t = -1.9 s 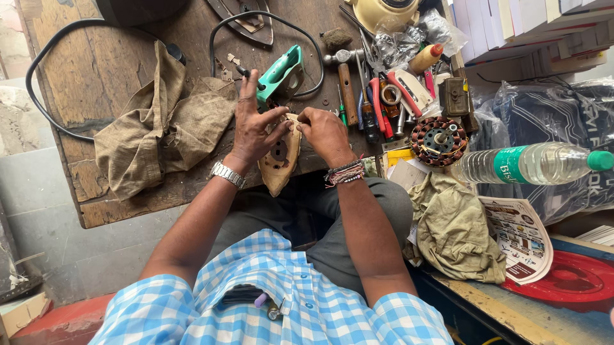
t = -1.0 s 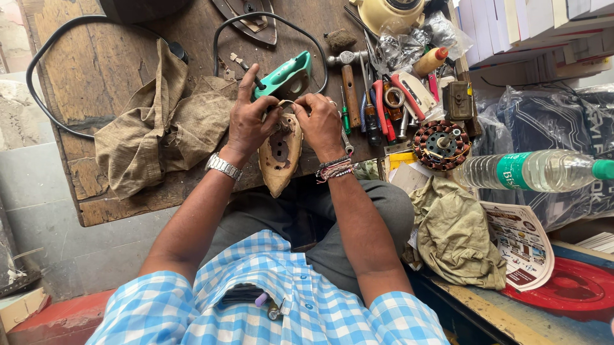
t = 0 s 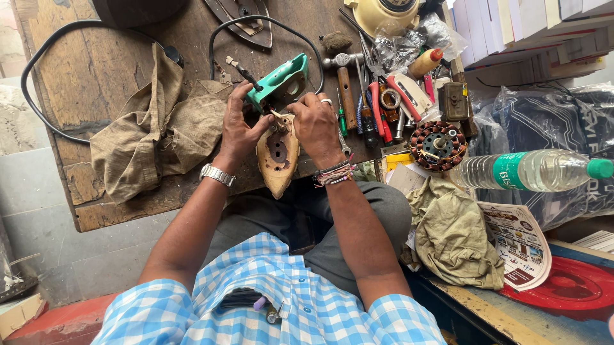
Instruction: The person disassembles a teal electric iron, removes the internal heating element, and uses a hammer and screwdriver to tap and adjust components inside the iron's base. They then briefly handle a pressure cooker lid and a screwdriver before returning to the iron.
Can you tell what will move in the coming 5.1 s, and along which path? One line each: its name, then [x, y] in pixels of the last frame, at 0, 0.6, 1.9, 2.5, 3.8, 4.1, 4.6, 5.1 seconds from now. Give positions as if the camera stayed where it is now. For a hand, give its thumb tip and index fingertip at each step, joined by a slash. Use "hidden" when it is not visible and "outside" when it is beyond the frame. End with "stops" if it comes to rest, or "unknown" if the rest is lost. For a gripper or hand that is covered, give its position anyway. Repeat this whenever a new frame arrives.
teal iron handle with black cord: [279, 80] [273, 82] [271, 82] [273, 83] [273, 81] [280, 79] [280, 79] [296, 66]
cream iron body shell with rusty inside: [277, 156] [277, 158] [276, 160] [276, 159] [274, 154] [278, 154] [274, 139] [269, 143]
left hand: [275, 118]/[253, 84] [274, 112]/[239, 82] [276, 117]/[246, 85] [278, 111]/[249, 87] [268, 114]/[236, 81] [280, 164]/[250, 132] [278, 155]/[255, 117] [278, 82]/[279, 71]
right hand: [296, 113]/[291, 106] [286, 103]/[287, 96] [278, 102]/[278, 96] [283, 101]/[281, 91] [320, 125]/[321, 115] [319, 157]/[324, 140] [318, 157]/[322, 139] [314, 149]/[317, 132]

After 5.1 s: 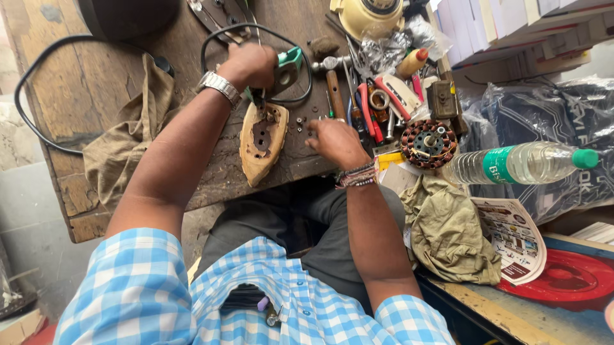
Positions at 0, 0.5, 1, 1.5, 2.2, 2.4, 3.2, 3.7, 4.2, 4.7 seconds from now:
teal iron handle with black cord: [285, 65] [264, 57] [256, 103] [257, 132] [267, 128] [261, 130] [244, 125] [248, 124] [247, 125] [257, 129]
cream iron body shell with rusty inside: [263, 142] [259, 145] [261, 153] [269, 157] [268, 159] [268, 158] [267, 146] [265, 152] [266, 150] [271, 151]
left hand: [268, 82]/[269, 71] [252, 91]/[251, 78] [262, 114]/[253, 102] [230, 139]/[245, 128] [270, 130]/[250, 98] [261, 128]/[246, 100] [235, 115]/[243, 102] [233, 116]/[242, 102] [231, 118]/[239, 104] [248, 129]/[239, 104]
right hand: [307, 146]/[309, 129] [278, 111]/[283, 89] [282, 133]/[272, 128] [292, 159]/[272, 149] [275, 157]/[287, 102] [273, 158]/[286, 104] [279, 135]/[291, 102] [273, 123]/[273, 106] [270, 115]/[272, 111] [278, 119]/[274, 110]

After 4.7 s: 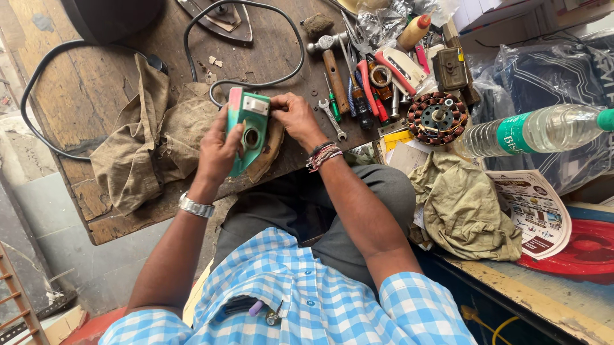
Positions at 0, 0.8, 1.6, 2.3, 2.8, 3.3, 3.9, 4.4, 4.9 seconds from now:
teal iron handle with black cord: [247, 128] [255, 121] [245, 149] [271, 101] [299, 85] [288, 84] [293, 81] [289, 82] [284, 79]
cream iron body shell with rusty inside: [270, 147] [269, 148] [242, 162] [237, 130] [230, 111] [238, 130] [242, 148] [242, 137] [230, 124]
left hand: [240, 128]/[228, 102] [260, 133]/[238, 101] [259, 190]/[226, 166] [240, 163]/[195, 140] [212, 114]/[182, 102] [250, 150]/[215, 132] [254, 192]/[232, 162] [236, 159]/[224, 132] [252, 122]/[238, 111]
right hand: [272, 112]/[267, 104] [279, 110]/[277, 97] [248, 137]/[227, 128] [270, 97]/[261, 76] [286, 82]/[285, 63] [276, 83]/[280, 68] [280, 79]/[281, 70] [279, 80]/[283, 68] [280, 82]/[278, 72]

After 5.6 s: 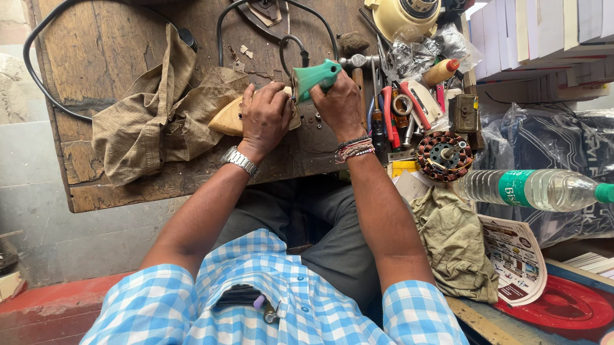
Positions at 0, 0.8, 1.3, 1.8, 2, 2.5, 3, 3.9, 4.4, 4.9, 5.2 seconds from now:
teal iron handle with black cord: [315, 79] [276, 96] [250, 109] [252, 105] [250, 102] [253, 100] [254, 101] [294, 70] [308, 37] [289, 51] hidden
cream iron body shell with rusty inside: [249, 114] [263, 124] [247, 128] [257, 118] [250, 124] [249, 124] [249, 126] [281, 100] [290, 85] [290, 103] [283, 91]
left hand: [290, 101]/[286, 95] [261, 87]/[265, 83] [209, 106]/[214, 91] [248, 126]/[211, 90] [250, 145]/[203, 107] [227, 128]/[200, 114] [217, 120]/[217, 117] [286, 112]/[266, 79] [285, 88]/[287, 75] [282, 100]/[284, 83] [271, 80]/[285, 79]
right hand: [313, 81]/[325, 66] [289, 105]/[290, 74] [276, 125]/[265, 86] [279, 113]/[279, 75] [278, 112]/[282, 73] [275, 111]/[286, 73] [274, 111]/[288, 74] [295, 83]/[311, 50] [311, 93]/[300, 110] [308, 93]/[309, 86] [305, 85]/[306, 78]

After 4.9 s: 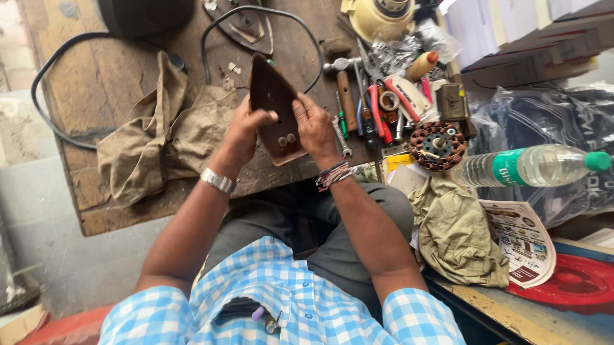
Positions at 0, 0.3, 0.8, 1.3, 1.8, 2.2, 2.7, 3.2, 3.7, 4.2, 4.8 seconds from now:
teal iron handle with black cord: [271, 63] hidden hidden hidden [270, 105] [271, 104] [271, 104] [272, 105] [273, 107] [272, 105] [244, 72]
cream iron body shell with rusty inside: [278, 112] [270, 102] stops
left hand: [270, 111]/[270, 94] [256, 93]/[271, 90] [263, 115]/[266, 103] [268, 122]/[267, 99] [270, 123]/[268, 102] [269, 120]/[268, 99] [268, 115]/[267, 98] [264, 116]/[266, 98] [270, 120]/[269, 101] stops
right hand: [295, 101]/[296, 94] [290, 94]/[291, 86] [287, 108]/[287, 94] [284, 106]/[284, 90] [286, 102]/[288, 85] stops

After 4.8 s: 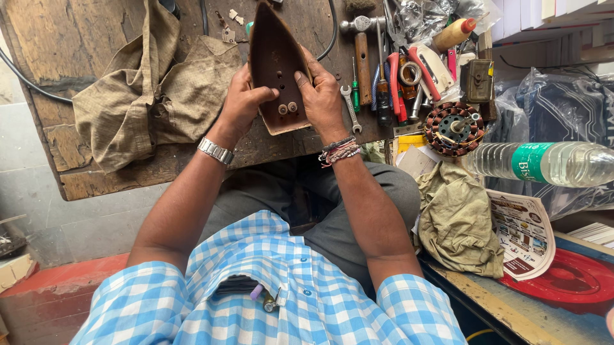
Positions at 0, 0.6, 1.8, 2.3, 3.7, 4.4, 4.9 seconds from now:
teal iron handle with black cord: [250, 29] [281, 71] [280, 71] [278, 69] [276, 69] stops
left hand: [275, 93]/[274, 66] [276, 88]/[272, 55] [275, 90]/[269, 52] [274, 87]/[270, 51] [274, 86]/[272, 56] [270, 83]/[268, 56] [272, 80]/[271, 54]
right hand: [295, 73]/[297, 47] [297, 70]/[302, 43] [295, 67]/[298, 43] [294, 66]/[298, 41] [292, 65]/[296, 40] [340, 55]/[348, 33] [326, 85]/[318, 78]

